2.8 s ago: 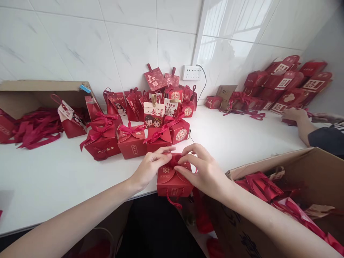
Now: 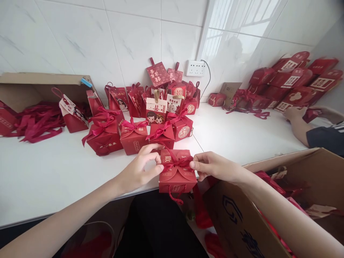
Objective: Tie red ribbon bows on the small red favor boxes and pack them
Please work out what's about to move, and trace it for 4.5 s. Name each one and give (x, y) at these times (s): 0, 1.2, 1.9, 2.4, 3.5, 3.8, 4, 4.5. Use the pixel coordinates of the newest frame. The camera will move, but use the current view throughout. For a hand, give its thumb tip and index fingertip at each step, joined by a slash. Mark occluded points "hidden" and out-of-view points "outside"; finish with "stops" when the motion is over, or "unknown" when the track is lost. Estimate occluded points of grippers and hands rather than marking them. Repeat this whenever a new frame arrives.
red favor box with gold characters and ribbon bow: (177, 173) (178, 174) (180, 179) (181, 179) stops
left hand: (163, 165)/(157, 169) (163, 166)/(151, 172) (160, 170)/(175, 166) (164, 172)/(178, 166) (180, 166)/(181, 165) (180, 168)/(182, 167) stops
right hand: (186, 167)/(197, 172) (192, 161)/(200, 165) (171, 153)/(177, 153) (174, 148)/(182, 146) (179, 151)/(182, 154) (170, 143)/(182, 148) (166, 144)/(177, 147) (189, 150)/(196, 164)

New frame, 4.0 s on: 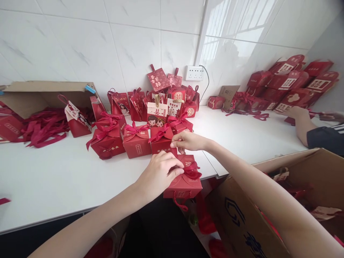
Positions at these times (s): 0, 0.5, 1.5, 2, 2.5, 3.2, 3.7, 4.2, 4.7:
red favor box with gold characters and ribbon bow: (183, 179) (184, 180) (185, 180) (183, 181) (182, 177) (182, 177) (181, 175) (188, 167) (195, 156)
left hand: (182, 170)/(183, 170) (182, 169)/(184, 170) (182, 166)/(191, 162) (181, 165)/(188, 157) (173, 162)/(174, 152) (170, 162)/(158, 173) (167, 160)/(158, 172) (179, 152)/(183, 150) (191, 149)/(187, 143)
right hand: (168, 147)/(178, 150) (190, 153)/(197, 166) (186, 147)/(187, 145) (186, 172)/(198, 176) (189, 165)/(198, 172) (193, 165)/(200, 170) (195, 167)/(199, 173) (201, 196)/(209, 206) (213, 161)/(215, 167)

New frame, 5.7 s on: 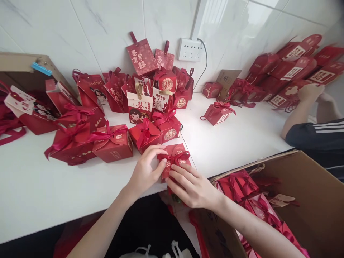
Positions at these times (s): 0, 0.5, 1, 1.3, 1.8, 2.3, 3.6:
red favor box with gold characters and ribbon bow: (175, 162) (174, 163) (174, 164) (174, 164) (175, 164) (184, 162) outside
left hand: (164, 158)/(168, 154) (158, 156)/(161, 149) (163, 154)/(156, 165) (161, 155)/(156, 167) (160, 154)/(155, 165) (179, 177)/(179, 181) (212, 195)/(220, 195)
right hand: (175, 185)/(167, 181) (178, 218)/(173, 205) (184, 144)/(197, 157) (187, 153)/(191, 159) (194, 150)/(194, 161) (185, 179)/(198, 143) outside

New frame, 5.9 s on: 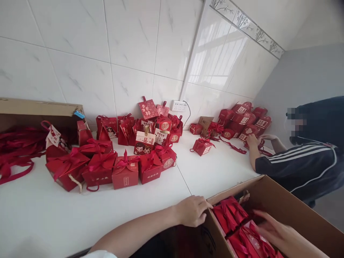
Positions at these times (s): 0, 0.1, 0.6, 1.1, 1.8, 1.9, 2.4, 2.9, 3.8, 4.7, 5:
red favor box with round gold emblem and bow: (166, 157) (166, 157) (166, 156) (169, 197) (164, 200) (166, 199) (167, 201) (166, 203) (165, 202) stops
left hand: (205, 219)/(211, 211) (200, 214)/(206, 207) (161, 211)/(167, 208) (151, 204)/(151, 197) (150, 195)/(153, 197) (159, 194)/(163, 192) (167, 195)/(165, 196) (168, 192)/(164, 197) (156, 189)/(154, 194) (154, 189)/(158, 191) (154, 197)/(160, 193)
right hand: (252, 221)/(250, 214) (227, 200)/(223, 191) (163, 158)/(167, 148) (166, 212)/(176, 177) (159, 215)/(155, 214) (160, 216)/(156, 217) (166, 227)/(164, 220) (175, 214)/(180, 226) (176, 187)/(178, 194) (155, 209)/(154, 208) (151, 213)/(156, 199)

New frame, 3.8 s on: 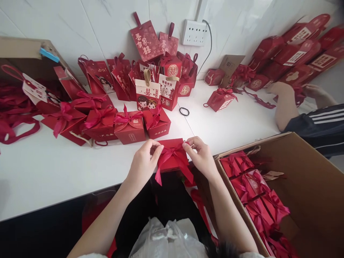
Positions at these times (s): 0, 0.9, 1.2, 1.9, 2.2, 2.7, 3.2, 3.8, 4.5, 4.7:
left hand: (162, 146)/(160, 150) (160, 145)/(164, 147) (160, 152)/(167, 149) (162, 143)/(168, 144) (173, 152)/(172, 153) (173, 152)/(173, 155) (173, 153)/(174, 154) (165, 146)/(160, 149) (163, 150)/(159, 157) (165, 149)/(161, 154)
right hand: (184, 143)/(187, 150) (161, 164)/(161, 163) (158, 167)/(162, 155) (169, 163)/(168, 163) (168, 168)/(166, 170) (170, 183)/(168, 177) (185, 169)/(190, 183) (180, 142)/(187, 153) (188, 146)/(191, 148) (170, 154)/(174, 140)

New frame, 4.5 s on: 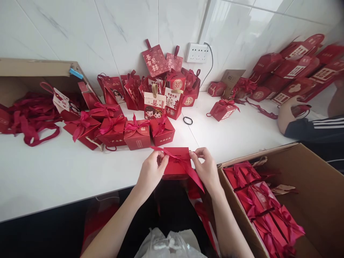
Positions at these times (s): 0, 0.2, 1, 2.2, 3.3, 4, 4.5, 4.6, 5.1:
red favor box with round gold emblem and bow: (176, 163) (175, 163) (179, 163) (178, 171) (316, 217) outside hidden hidden hidden
left hand: (167, 156)/(164, 162) (169, 155)/(165, 160) (177, 157)/(179, 159) (163, 165)/(162, 164) (245, 184)/(247, 188) (243, 197)/(240, 201) (222, 179)/(228, 181) (205, 167)/(210, 169) (161, 154)/(161, 159)
right hand: (191, 153)/(193, 155) (174, 160)/(178, 147) (177, 178)/(173, 179) (181, 186)/(192, 147) outside/(331, 224) outside (292, 223)/(297, 229) (269, 188)/(269, 187) (154, 138)/(164, 116)

